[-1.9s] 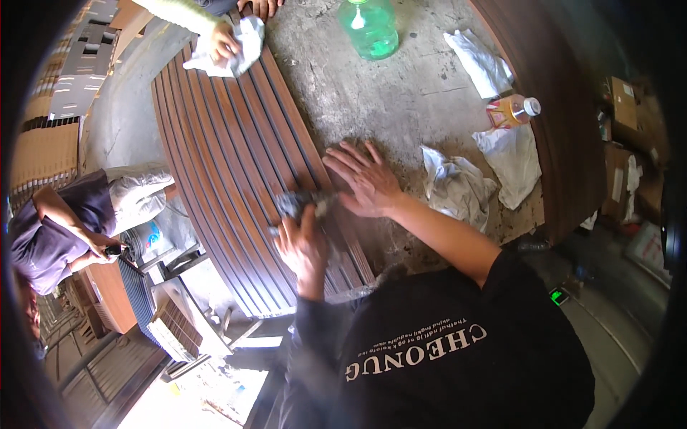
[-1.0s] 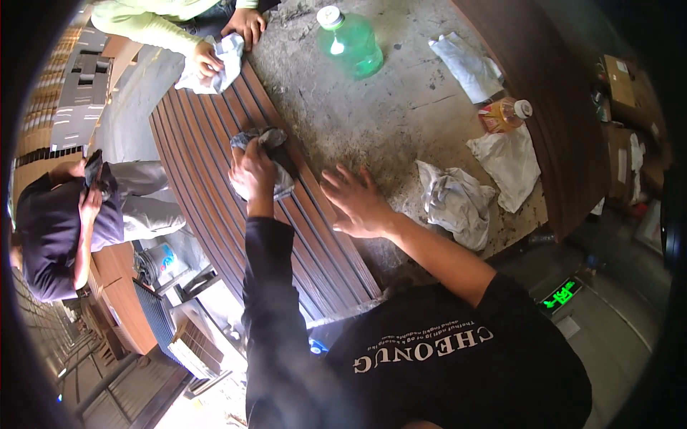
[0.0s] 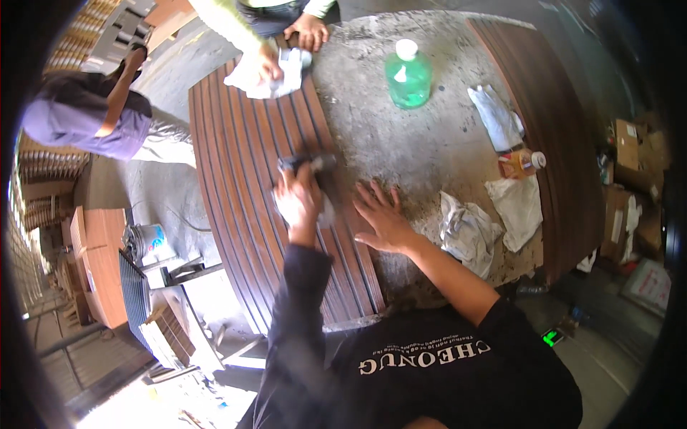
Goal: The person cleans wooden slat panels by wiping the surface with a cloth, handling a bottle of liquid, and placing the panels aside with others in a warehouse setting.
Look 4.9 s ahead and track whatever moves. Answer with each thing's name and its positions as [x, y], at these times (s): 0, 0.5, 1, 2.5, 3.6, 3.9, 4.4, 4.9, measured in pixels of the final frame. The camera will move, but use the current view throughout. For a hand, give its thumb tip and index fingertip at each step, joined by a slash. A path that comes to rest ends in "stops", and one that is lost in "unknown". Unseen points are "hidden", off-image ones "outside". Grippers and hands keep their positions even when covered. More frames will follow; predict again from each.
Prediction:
dark gray wiping cloth: [307, 182] [301, 197] [299, 226] [326, 292] [304, 313] [368, 309] [343, 308] [339, 274]
left hand: [311, 181]/[310, 171] [307, 194]/[301, 184] [302, 222]/[295, 210] [330, 294]/[326, 283] [310, 314]/[310, 304] [369, 314]/[369, 303] [354, 310]/[349, 302] [340, 279]/[333, 267]
right hand: [359, 236]/[357, 198] [362, 234]/[357, 194] [367, 231]/[362, 190] [365, 225]/[363, 182] unknown

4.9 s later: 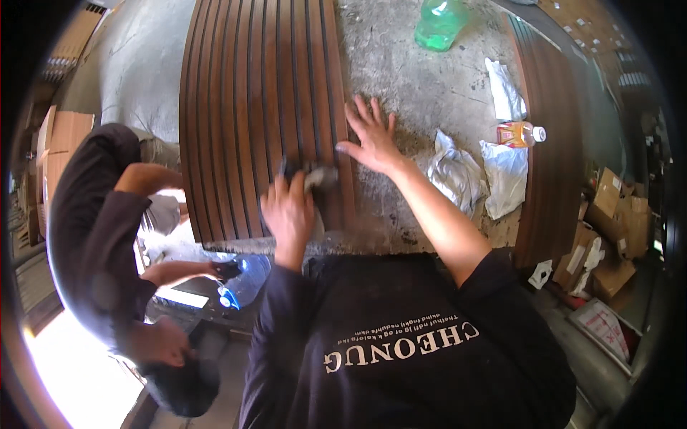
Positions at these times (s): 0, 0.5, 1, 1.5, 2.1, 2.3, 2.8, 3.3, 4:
dark gray wiping cloth: [303, 188] [300, 189] [303, 189] [315, 172] [309, 186] [294, 111] [304, 74] [318, 100] [298, 80]
left hand: [302, 195]/[298, 178] [302, 196]/[298, 178] [304, 192]/[303, 176] [323, 175]/[322, 160] [318, 188]/[315, 171] [304, 110]/[301, 103] [313, 75]/[313, 63] [317, 98]/[318, 84] [300, 81]/[295, 75]
right hand: [336, 149]/[344, 106] [335, 150]/[342, 107] [334, 150]/[342, 108] [352, 155]/[348, 109] [350, 158]/[344, 112] [342, 157]/[341, 114] [336, 189]/[340, 142] [340, 190]/[342, 146] [337, 189]/[341, 139]

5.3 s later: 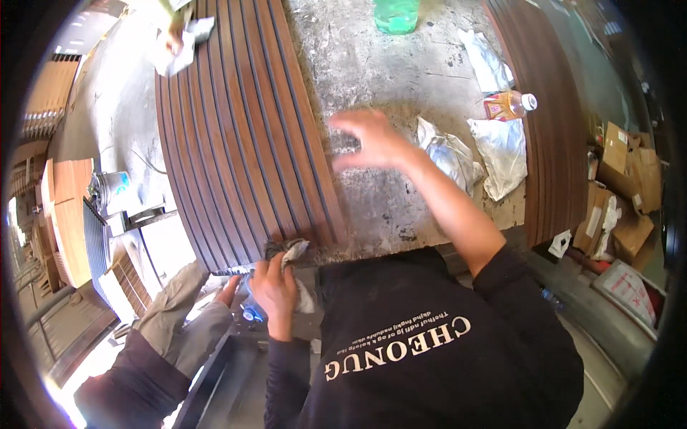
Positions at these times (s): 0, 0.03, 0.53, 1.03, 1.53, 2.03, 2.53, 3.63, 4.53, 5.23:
dark gray wiping cloth: [283, 264] [285, 265] [279, 143] [280, 133] [264, 120] [264, 300] [214, 282] [212, 259] [230, 223] [253, 251]
left hand: [296, 261]/[292, 245] [294, 265]/[290, 247] [295, 163]/[295, 146] [293, 147]/[294, 131] [275, 128]/[270, 116] [271, 307]/[265, 293] [210, 287]/[201, 276] [214, 267]/[209, 250] [238, 225]/[232, 213] [259, 246]/[258, 235]
right hand: [337, 172]/[327, 117] [329, 150]/[327, 101] [285, 80]/[294, 47] unknown

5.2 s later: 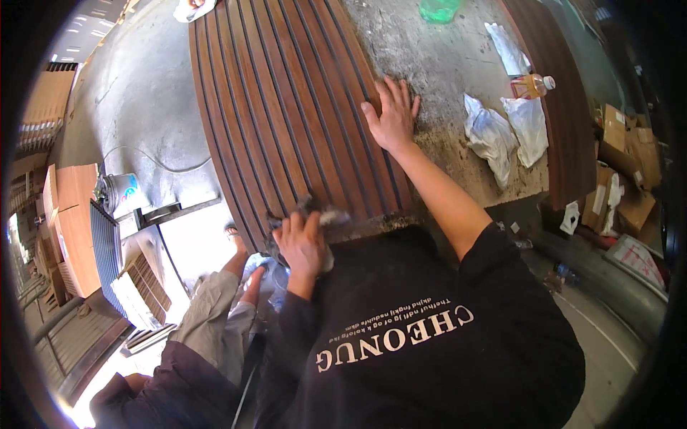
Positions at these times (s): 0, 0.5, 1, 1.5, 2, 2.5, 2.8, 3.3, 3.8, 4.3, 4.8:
dark gray wiping cloth: [309, 226] [301, 190] [277, 215] [266, 178] [269, 234] [275, 231] [276, 224] [226, 120] [224, 122] [267, 259] [260, 222]
left hand: [315, 220]/[314, 209] [304, 188]/[302, 178] [281, 218]/[282, 199] [265, 179]/[264, 163] [272, 233]/[268, 219] [282, 228]/[277, 214] [281, 224]/[276, 211] [233, 129]/[229, 117] [225, 124]/[220, 115] [278, 259]/[270, 243] [263, 223]/[255, 209]

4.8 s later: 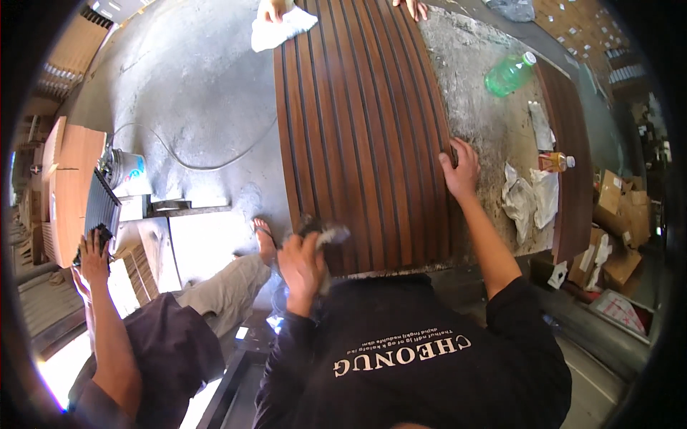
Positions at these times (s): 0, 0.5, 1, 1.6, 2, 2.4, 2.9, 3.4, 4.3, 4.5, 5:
dark gray wiping cloth: [312, 246] [288, 131] [277, 115] [283, 108] [271, 84] [278, 87] [281, 62] [303, 193] [195, 120] [192, 131] [312, 259]
left hand: [314, 247]/[311, 232] [288, 132]/[285, 121] [283, 121]/[279, 110] [280, 105]/[276, 96] [273, 91]/[269, 82] [279, 84]/[277, 75] [279, 60]/[275, 58] [305, 189]/[300, 179] [190, 104]/[200, 101] [197, 133]/[197, 133] [311, 254]/[301, 246]
right hand: [440, 150]/[451, 135] [417, 119]/[434, 103] [415, 118]/[432, 104] [414, 119]/[432, 103] [411, 120]/[428, 105] [416, 122]/[433, 106] [416, 123]/[435, 107] [403, 142]/[414, 128] [274, 344]/[264, 328] [294, 350]/[284, 334] [414, 184]/[428, 162]

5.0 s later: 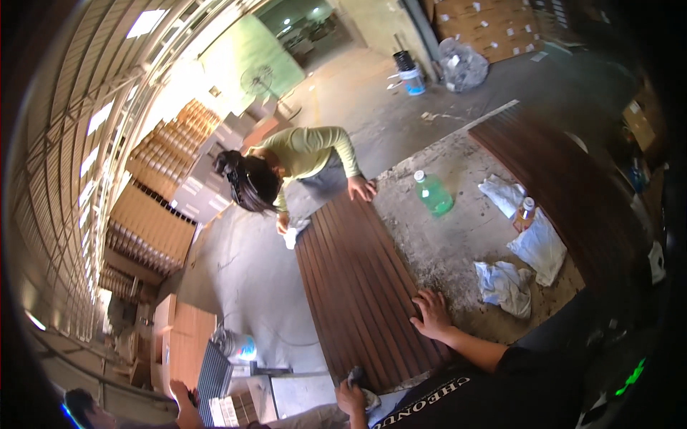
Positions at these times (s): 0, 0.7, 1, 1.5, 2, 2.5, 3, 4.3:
dark gray wiping cloth: [357, 388] [343, 355] [351, 343] [374, 333] [367, 297] [346, 268] [347, 268] [338, 264]
left hand: [356, 385]/[349, 381] [344, 351]/[338, 346] [353, 342]/[349, 335] [374, 327]/[377, 316] [366, 292]/[367, 282] [348, 266]/[347, 261] [349, 264]/[345, 261] [337, 258]/[334, 254]
right hand: [412, 320]/[415, 301] [420, 315]/[421, 299] [429, 308]/[429, 293] [403, 263]/[407, 251] stops

